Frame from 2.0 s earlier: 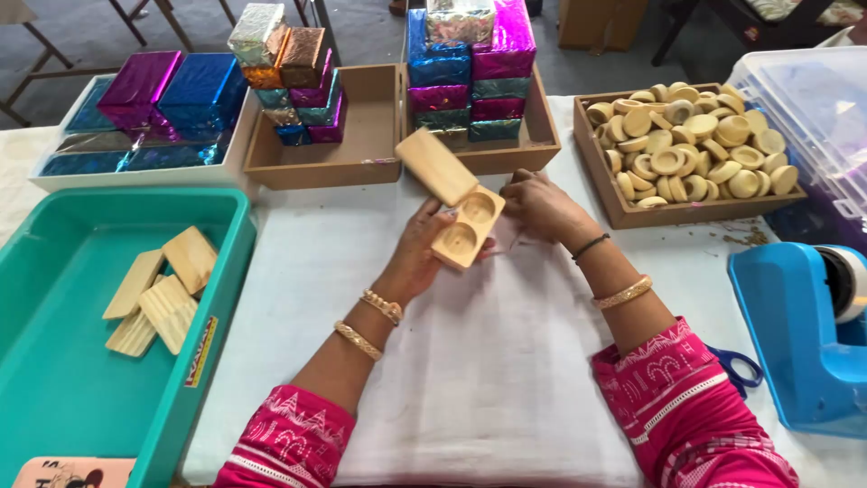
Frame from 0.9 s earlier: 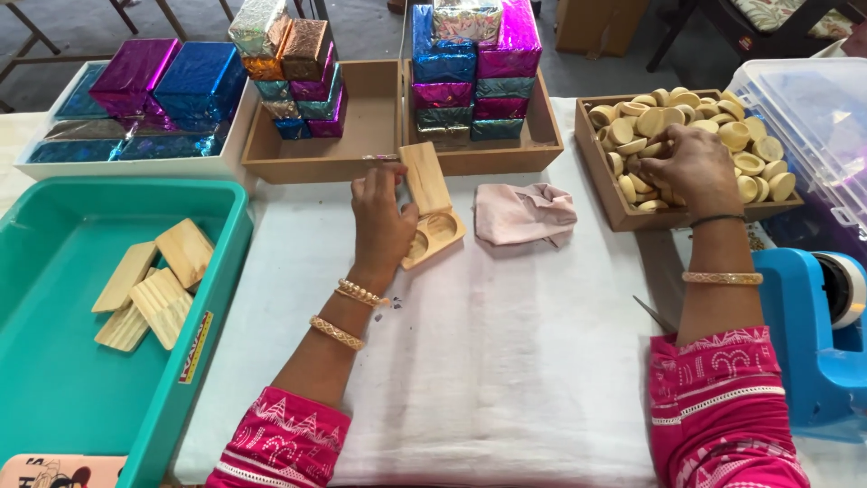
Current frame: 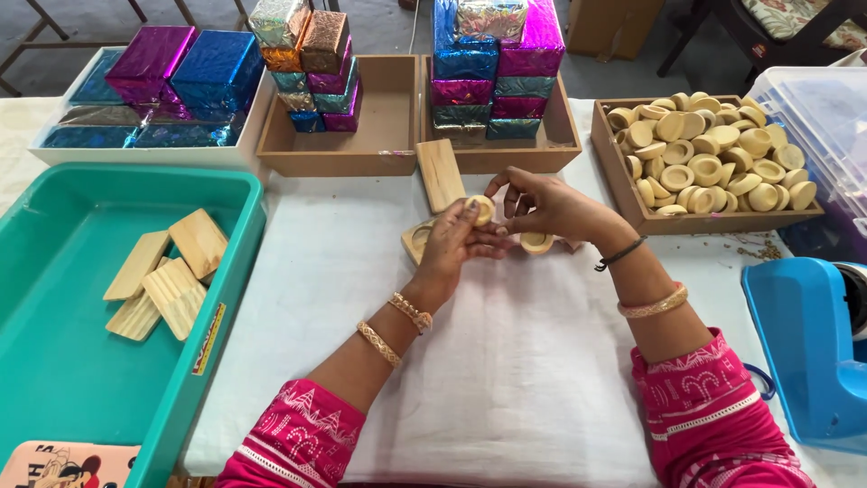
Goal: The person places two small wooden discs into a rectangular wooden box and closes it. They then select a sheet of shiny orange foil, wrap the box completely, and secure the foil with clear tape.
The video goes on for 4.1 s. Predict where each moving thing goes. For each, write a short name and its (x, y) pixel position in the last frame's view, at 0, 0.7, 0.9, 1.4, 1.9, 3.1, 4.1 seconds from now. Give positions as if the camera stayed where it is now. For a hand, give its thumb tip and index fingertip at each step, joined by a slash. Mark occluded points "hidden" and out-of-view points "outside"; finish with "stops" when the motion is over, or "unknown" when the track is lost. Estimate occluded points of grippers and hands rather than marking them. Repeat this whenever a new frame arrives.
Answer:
pale pink cloth: (522, 220) (522, 220) (522, 220) (522, 220) (522, 220) (533, 214) (481, 182)
small round wooden disc: (536, 241) (536, 241) (539, 261) (539, 259) (534, 257) (506, 224) (478, 224)
small round wooden disc: (478, 210) (542, 167) hidden hidden hidden hidden hidden
left hand: (471, 202)/(491, 209) (502, 227)/(496, 217) (527, 278)/(533, 245) (527, 281)/(531, 250) (526, 272)/(530, 251) (512, 241)/(507, 201) (500, 218)/(469, 181)
right hand: (500, 230)/(487, 194) (547, 180)/(549, 164) (657, 153)/(674, 139) (702, 206)/(698, 186) (691, 210)/(698, 189) (539, 230)/(533, 190) (482, 210)/(483, 196)

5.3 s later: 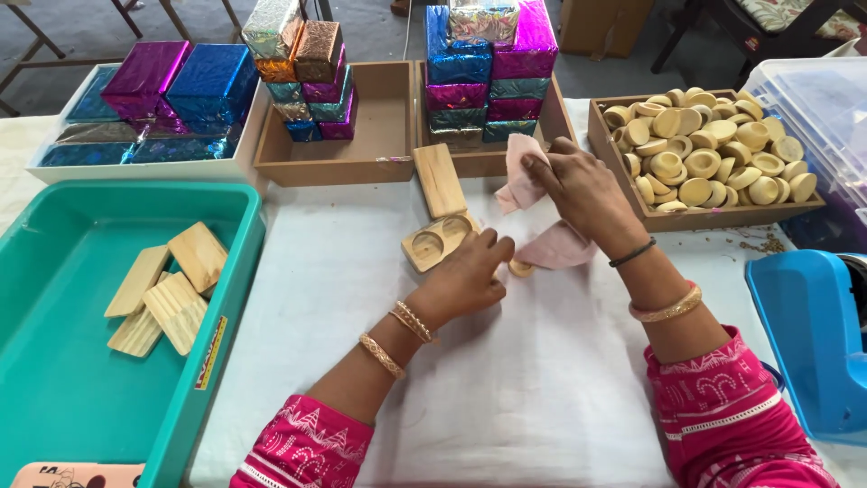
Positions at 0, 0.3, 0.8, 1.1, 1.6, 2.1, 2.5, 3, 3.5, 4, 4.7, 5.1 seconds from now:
pale pink cloth: (540, 214) (550, 229) (548, 252) (510, 264) (526, 264) (551, 246) (538, 221) stops
small round wooden disc: hidden hidden hidden (482, 278) (482, 278) (482, 278) (480, 276) (492, 263) (493, 251) (477, 235) (430, 245) (430, 245)
small round wooden disc: (520, 267) (513, 256) (499, 237) (457, 212) (458, 207) (459, 201) (449, 198) (452, 216) (459, 225) (457, 207) (458, 221) (459, 229)
left hand: (495, 284)/(506, 258) (529, 278)/(534, 236) (523, 248)/(500, 201) (478, 203)/(438, 171) (505, 227)/(478, 182) (479, 203)/(450, 172) (468, 204)/(446, 174) (467, 226)/(459, 199) (470, 228)/(466, 200) (453, 207)/(454, 201) (428, 185)/(421, 177) (438, 194)/(420, 167)
right hand: (527, 161)/(541, 179) (524, 183)/(538, 185) (503, 194)/(503, 187) (466, 203)/(468, 196) (480, 195)/(496, 200) (523, 178)/(534, 171) (480, 297)/(458, 269) (490, 287)/(476, 262) (490, 275)/(477, 249) (471, 257)/(463, 226) (444, 249)/(442, 238) (465, 213)/(470, 209)

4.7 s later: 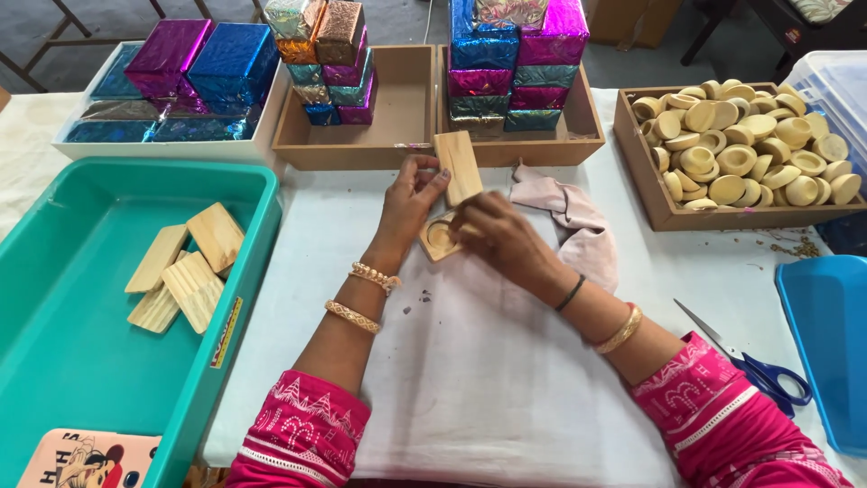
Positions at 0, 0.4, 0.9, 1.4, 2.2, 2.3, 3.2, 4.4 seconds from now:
wooden box with swivel lid: (454, 201) (462, 204) (475, 205) (467, 210) (464, 228) (465, 232) (478, 211) (481, 201)
left hand: (445, 174)/(439, 166) (456, 183)/(439, 155) (464, 200)/(466, 168) (444, 174)/(446, 145) (439, 182)/(439, 207) (444, 185)/(440, 212) (442, 175)/(448, 200) (464, 191)/(453, 170)
right hand: (460, 241)/(459, 229) (483, 204)/(488, 200) (495, 201)/(497, 181) (493, 203)/(481, 182) (478, 253)/(467, 201) (481, 254)/(466, 199) (482, 242)/(491, 194) (483, 232)/(495, 186)

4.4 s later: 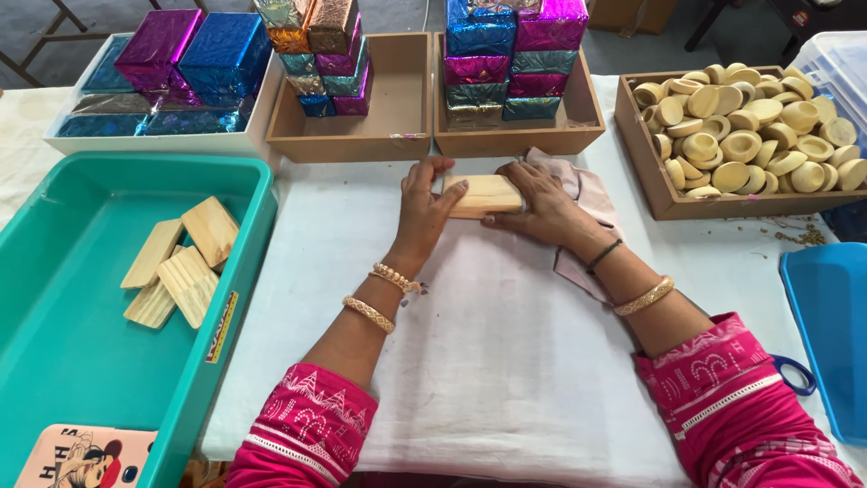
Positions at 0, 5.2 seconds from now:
left hand: (465, 185)/(454, 164) outside

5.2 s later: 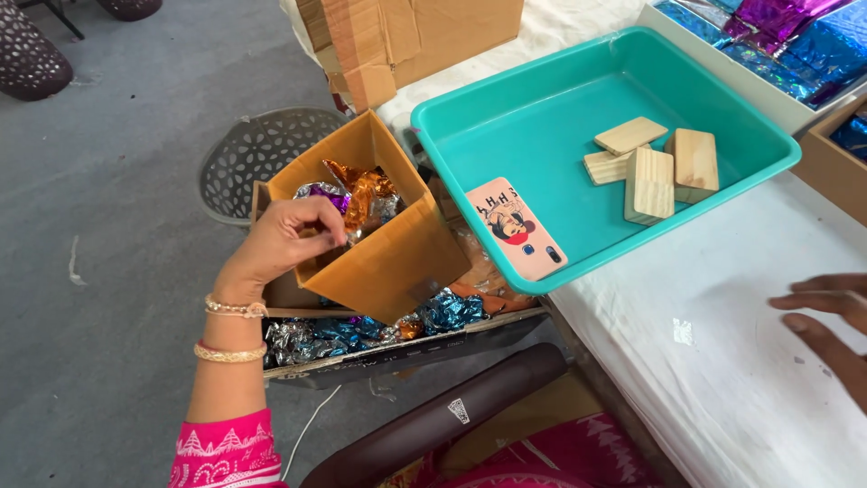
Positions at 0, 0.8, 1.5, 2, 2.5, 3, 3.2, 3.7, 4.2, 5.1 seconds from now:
orange foil sheet with silver back: hidden hidden (444, 280) (411, 327) (419, 339) (430, 357) (431, 362) (445, 372) (534, 285) (662, 300)
yellow cardboard box of foil scraps: (366, 220) (381, 222) (396, 250) (395, 258) (397, 255) (401, 255) (397, 252) (380, 244) (373, 240) (382, 228)
left hand: (341, 240)/(339, 241) (392, 320)/(400, 309) (390, 311)/(402, 283) (380, 305)/(387, 283) (399, 284)/(416, 250) (391, 292)/(408, 279) (388, 277)/(405, 261) (379, 295)/(411, 273) (380, 299)/(411, 272) (414, 210)/(389, 189)

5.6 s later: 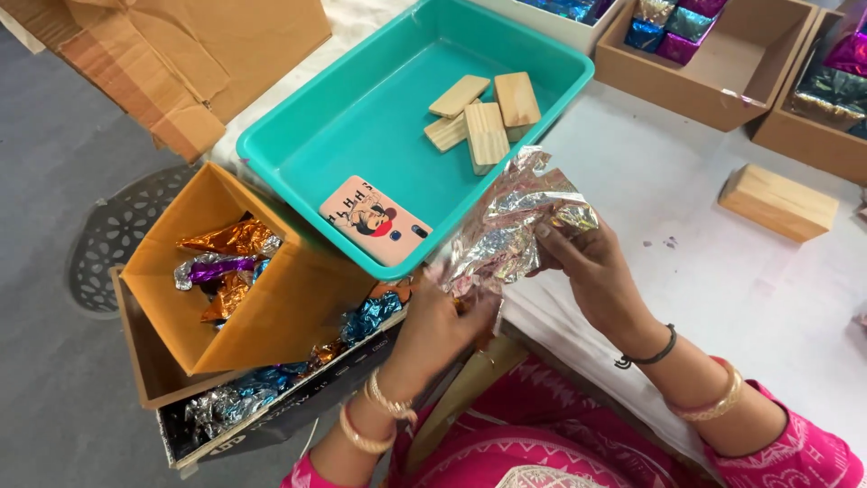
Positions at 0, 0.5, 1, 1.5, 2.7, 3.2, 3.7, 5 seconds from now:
orange foil sheet with silver back: (508, 230) (469, 267) (479, 286) (487, 271) (576, 317) (560, 315) (496, 353) hidden
left hand: (497, 306)/(475, 286) (435, 272)/(449, 265) (416, 267)/(432, 257) (462, 268)/(431, 216) (509, 325)/(514, 322) (465, 323)/(492, 314) (467, 350)/(471, 344) (412, 314)/(406, 316)
right hand: (547, 227)/(538, 218) (536, 249)/(519, 250) (521, 289)/(502, 273) (528, 270)/(524, 270) (572, 278)/(581, 272) (583, 285)/(571, 285) (536, 303)/(526, 279) (531, 319)/(510, 300)

